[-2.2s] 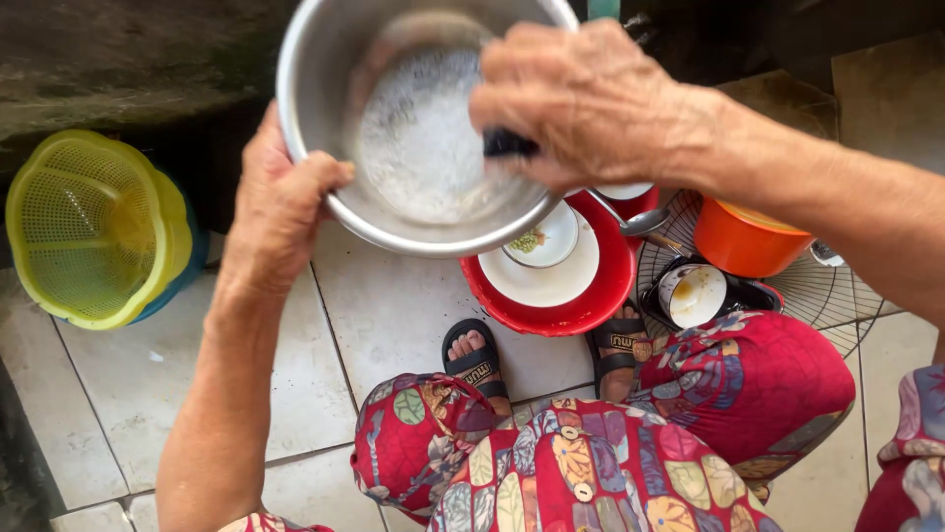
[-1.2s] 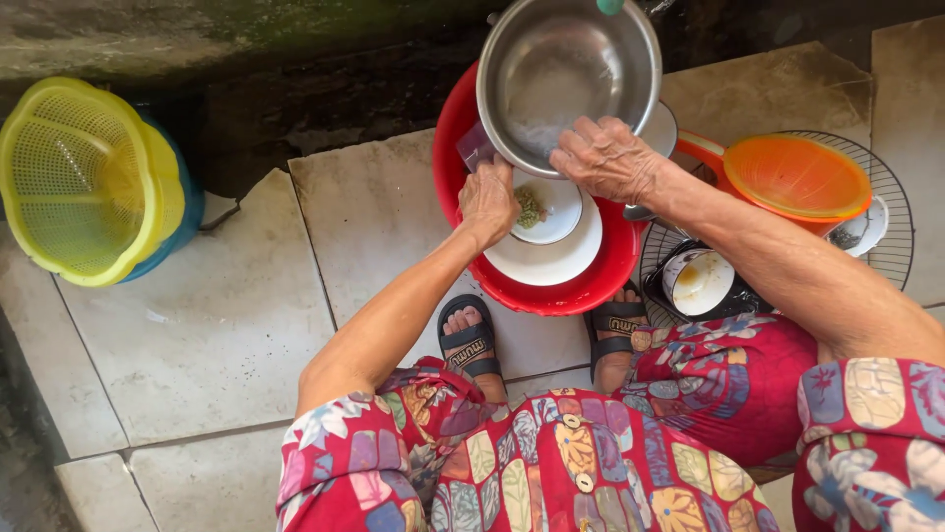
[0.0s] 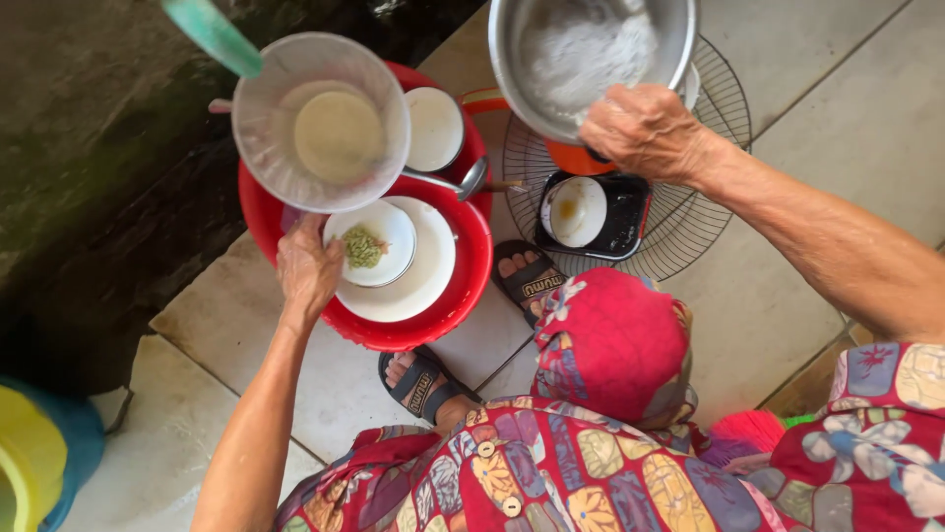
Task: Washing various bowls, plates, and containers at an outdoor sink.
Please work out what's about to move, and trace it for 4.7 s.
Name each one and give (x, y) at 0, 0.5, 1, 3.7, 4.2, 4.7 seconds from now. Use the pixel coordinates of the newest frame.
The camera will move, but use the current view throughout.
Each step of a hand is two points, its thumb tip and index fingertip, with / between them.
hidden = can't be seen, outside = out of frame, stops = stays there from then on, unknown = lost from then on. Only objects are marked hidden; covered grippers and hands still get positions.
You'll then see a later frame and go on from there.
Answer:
stainless steel bowl: (594, 44) (738, 134) (753, 197) (659, 246) stops
black scrubbing pad: (595, 152) (682, 202) hidden hidden hidden hidden
small white ceramic bowl: (368, 242) (361, 256) (401, 254) (335, 126) (327, 126) (335, 133)
left hand: (329, 245)/(329, 215) (316, 258)/(311, 239) (379, 252)/(379, 232) (352, 114)/(350, 107) (356, 113)/(351, 104) (360, 118)/(361, 105)
right hand: (589, 117)/(606, 129) (687, 195)/(696, 199) (679, 223)/(701, 218) unknown

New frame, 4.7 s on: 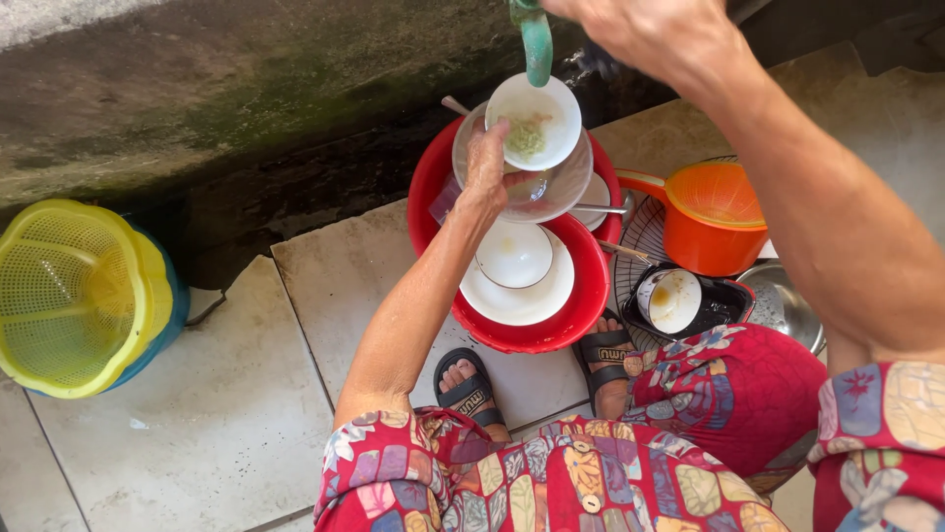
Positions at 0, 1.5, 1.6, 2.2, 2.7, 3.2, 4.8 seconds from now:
black scrubbing pad: hidden (550, 176) (542, 183) (536, 191) (541, 188) (548, 187) hidden
small white ceramic bowl: (533, 121) (525, 127) (525, 129) (530, 139) (520, 136) (479, 154) hidden
left hand: (506, 120)/(500, 110) (499, 106)/(495, 106) (496, 110)/(492, 109) (508, 110)/(504, 109) (493, 115)/(493, 116) (471, 161)/(461, 138) (332, 316)/(341, 307)
right hand: (597, 1)/outside (566, 184)/(512, 145) (563, 184)/(517, 157) (538, 192)/(519, 173) (544, 179)/(525, 185) (502, 166)/(513, 158) unknown

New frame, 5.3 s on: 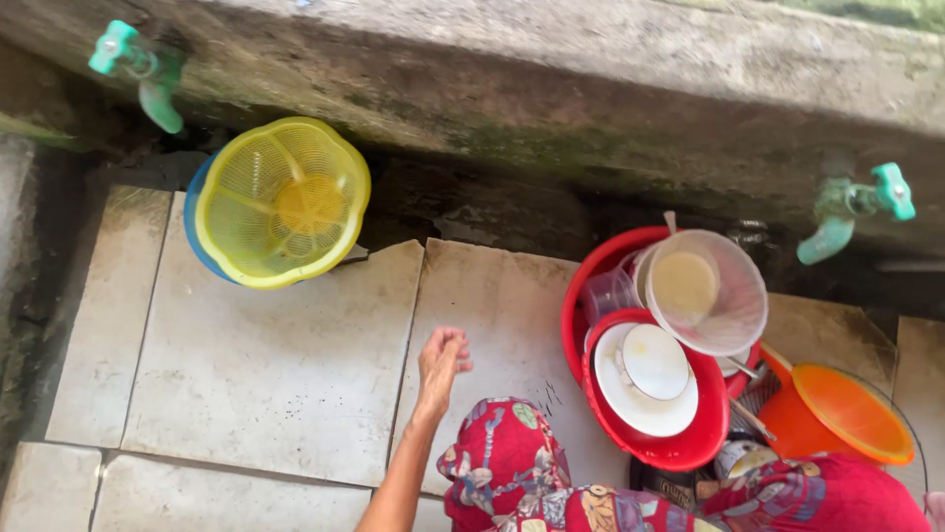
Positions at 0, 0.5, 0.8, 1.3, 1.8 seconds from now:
black scrubbing pad: hidden (876, 188) (760, 284) (781, 327) (723, 310)
small white ceramic bowl: hidden (774, 142) (706, 220) (749, 284) (706, 269)
translucent plastic bowl: (706, 293) (706, 293) (706, 293) (670, 242) (662, 176)
left hand: (459, 338)/(464, 334) (662, 185)/(681, 146) (698, 209)/(681, 198) (631, 239)/(610, 230) (600, 206)/(591, 173)

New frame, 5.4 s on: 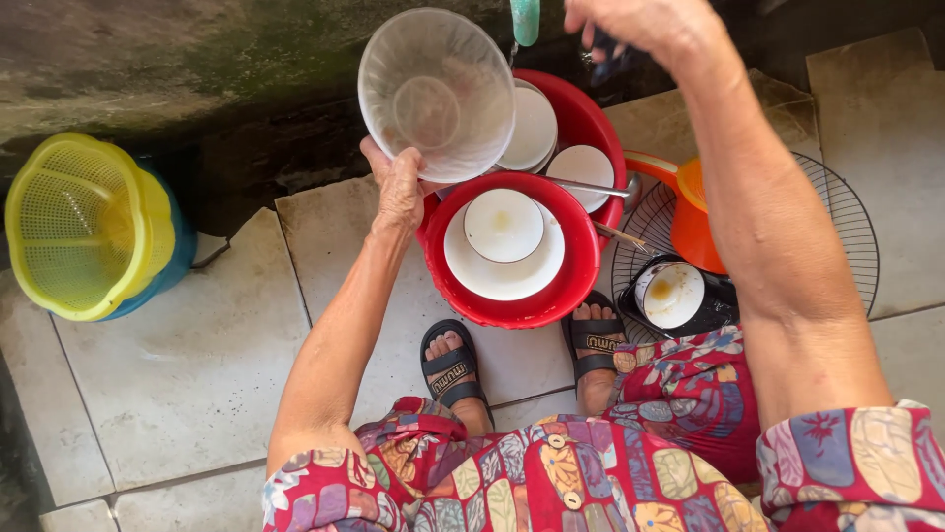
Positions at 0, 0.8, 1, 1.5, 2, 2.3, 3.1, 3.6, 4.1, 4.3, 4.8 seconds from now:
black scrubbing pad: (605, 58) (540, 105) (574, 113) (542, 116) (463, 196) (453, 218) (452, 216) (460, 214) (475, 152) (494, 201) (465, 137)
translucent plastic bowl: (436, 96) (442, 93) (416, 116) (454, 152) (461, 155) (478, 162) (484, 163) (494, 160) (502, 164) (487, 151) (506, 150)
left hand: (414, 163)/(391, 127) (467, 137)/(414, 87) (438, 136)/(368, 106) (403, 154)/(402, 154) (409, 173)/(407, 162) (426, 179)/(419, 157) (437, 189)/(452, 190) (442, 189)/(437, 176) (457, 190)/(446, 178) (434, 168)/(426, 153) (449, 158)/(455, 148)
right hand: (570, 13)/(571, 30) (530, 115)/(533, 111) (551, 94)/(557, 76) (532, 90)/(534, 91) (467, 190)/(458, 188) (469, 213)/(448, 210) (459, 206)/(435, 200) (464, 203)/(442, 204) (490, 155)/(473, 136) (509, 193)/(489, 190) (480, 125)/(472, 120)

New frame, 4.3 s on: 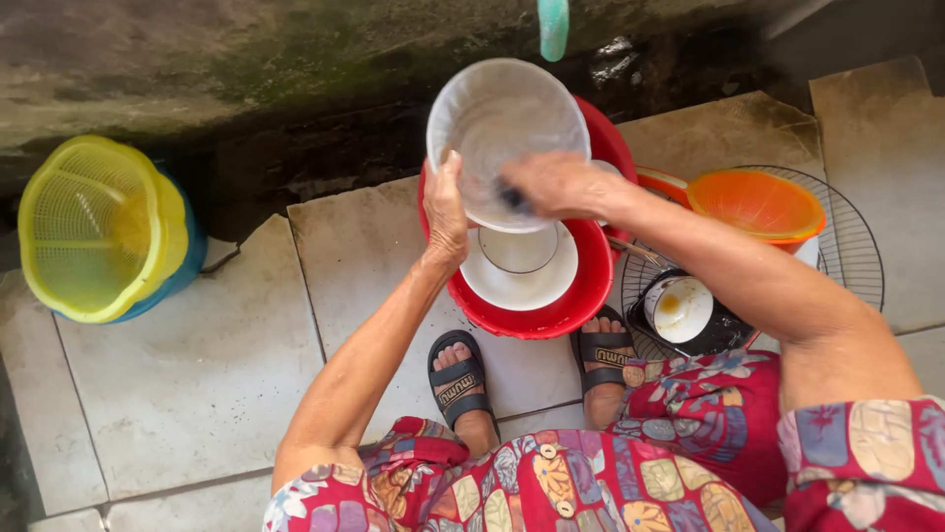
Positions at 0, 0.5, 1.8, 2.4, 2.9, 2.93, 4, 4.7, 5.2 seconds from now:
black scrubbing pad: (512, 195) (486, 128) (495, 210) (513, 199) (474, 145) (465, 151) (496, 156) hidden hidden
translucent plastic bowl: (508, 143) (529, 143) (516, 149) (510, 146) (528, 142) (527, 141) (465, 145) (448, 122) (470, 124)
left hand: (454, 158)/(445, 143) (472, 148)/(476, 139) (459, 149)/(453, 131) (457, 142)/(448, 123) (470, 159)/(475, 138) (463, 154)/(472, 137) (429, 160)/(400, 124) (408, 145)/(385, 120) (413, 157)/(420, 134)
right hand: (528, 188)/(508, 184) (503, 117)/(496, 111) (497, 196)/(482, 197) (525, 194)/(499, 188) (501, 131)/(478, 114) (494, 148)/(473, 131) (508, 170)/(484, 157) (427, 212)/(414, 189) (463, 197)/(433, 182)

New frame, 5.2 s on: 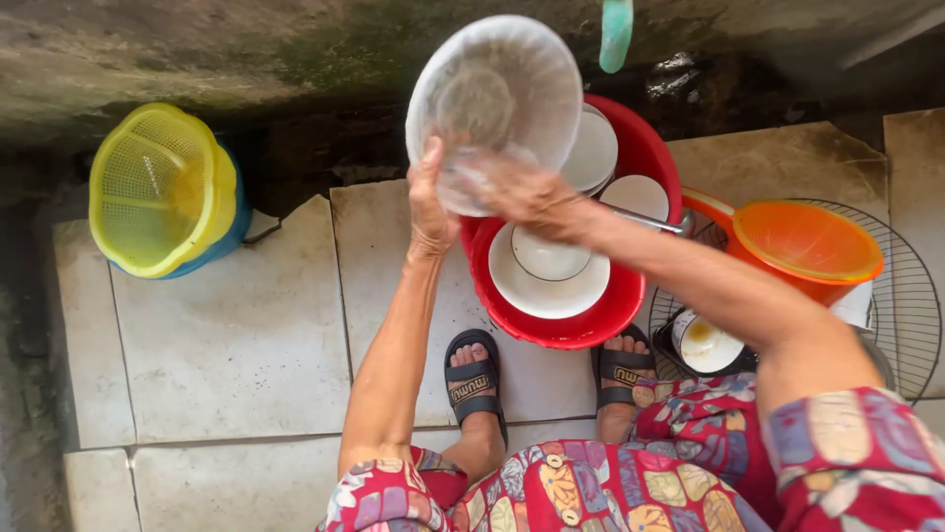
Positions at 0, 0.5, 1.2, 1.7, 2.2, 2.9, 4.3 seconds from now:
black scrubbing pad: hidden (520, 145) hidden hidden hidden hidden (463, 200)
translucent plastic bowl: (495, 114) (489, 149) (495, 125) (489, 126) (471, 145) (493, 142) (483, 136)
left hand: (434, 146)/(442, 123) (442, 178)/(445, 156) (453, 164)/(447, 150) (432, 169)/(447, 149) (418, 158)/(426, 140) (446, 161)/(443, 152) (436, 159)/(419, 141)
right hand: (483, 190)/(453, 173) (532, 157)/(508, 146) (471, 220)/(453, 196) (472, 223)/(456, 205) (523, 200)/(501, 185) (460, 222)/(444, 194) (482, 231)/(460, 210)

